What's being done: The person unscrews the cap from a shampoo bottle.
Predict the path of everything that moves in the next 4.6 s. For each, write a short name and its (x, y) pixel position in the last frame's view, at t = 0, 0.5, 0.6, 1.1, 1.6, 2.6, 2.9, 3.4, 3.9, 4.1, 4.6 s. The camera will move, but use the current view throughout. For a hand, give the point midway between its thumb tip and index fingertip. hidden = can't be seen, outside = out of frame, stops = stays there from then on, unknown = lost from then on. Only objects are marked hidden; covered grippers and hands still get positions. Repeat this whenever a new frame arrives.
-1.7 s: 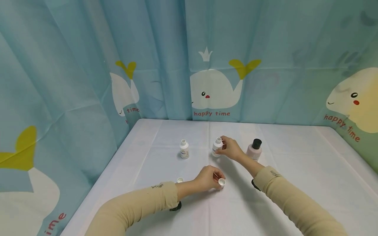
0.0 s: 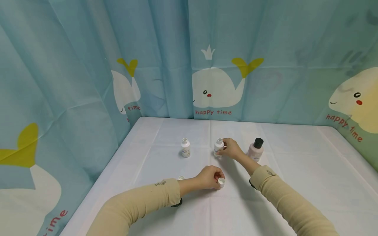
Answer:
left hand: (221, 185) (222, 185) (222, 186) (225, 179) (226, 175) (224, 158) (226, 156) (231, 149) (239, 145) (241, 144) (250, 138)
right hand: (218, 149) (219, 151) (220, 151) (223, 153) (224, 156) (236, 168) (240, 168) (253, 173) (263, 170) (264, 169) (268, 158)

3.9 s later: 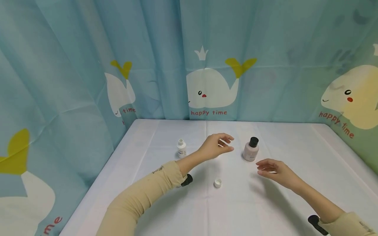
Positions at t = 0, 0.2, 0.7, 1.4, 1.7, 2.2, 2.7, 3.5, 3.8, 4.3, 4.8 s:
pink shampoo bottle: (250, 151) (250, 151) (250, 151) (250, 151) (250, 151) (251, 152) (251, 153) (249, 152) (248, 151) (248, 149) (243, 148)
black bottle cap: (254, 142) (254, 142) (254, 142) (254, 142) (254, 142) (254, 142) (254, 142) (251, 141) (249, 141) (246, 137) (239, 134)
left hand: (234, 145) (237, 143) (245, 138) (251, 136) (254, 137) (256, 141) (256, 141) (255, 143) (252, 141) (250, 136) (241, 133)
right hand: (258, 169) (260, 168) (263, 157) (261, 150) (258, 149) (252, 150) (251, 150) (249, 150) (248, 150) (248, 145) (242, 144)

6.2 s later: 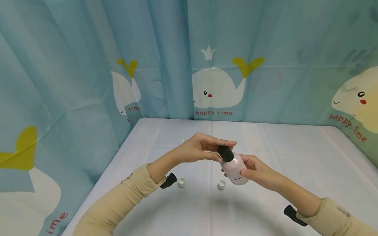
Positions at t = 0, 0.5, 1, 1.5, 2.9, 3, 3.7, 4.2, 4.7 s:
pink shampoo bottle: (234, 169) (237, 159) (237, 156) (235, 151) (236, 148) (235, 147) (234, 150) stops
black bottle cap: (226, 153) (229, 140) (228, 139) (227, 133) stops
left hand: (228, 152) (232, 139) (230, 136) (229, 133) (224, 128) (223, 129) (223, 134) (226, 132) (228, 126)
right hand: (231, 166) (235, 156) (235, 153) (230, 148) (232, 146) (231, 146) (230, 148) (231, 148) (233, 148)

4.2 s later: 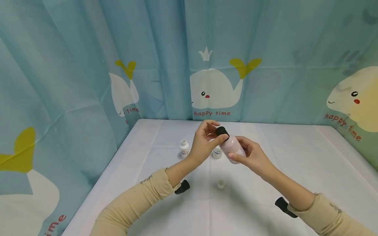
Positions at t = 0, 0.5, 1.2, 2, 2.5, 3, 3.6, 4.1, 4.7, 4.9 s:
left hand: (224, 131) (226, 126) (221, 135) (220, 135) (218, 125) (220, 133) (219, 137) (215, 126) (219, 138) (219, 140)

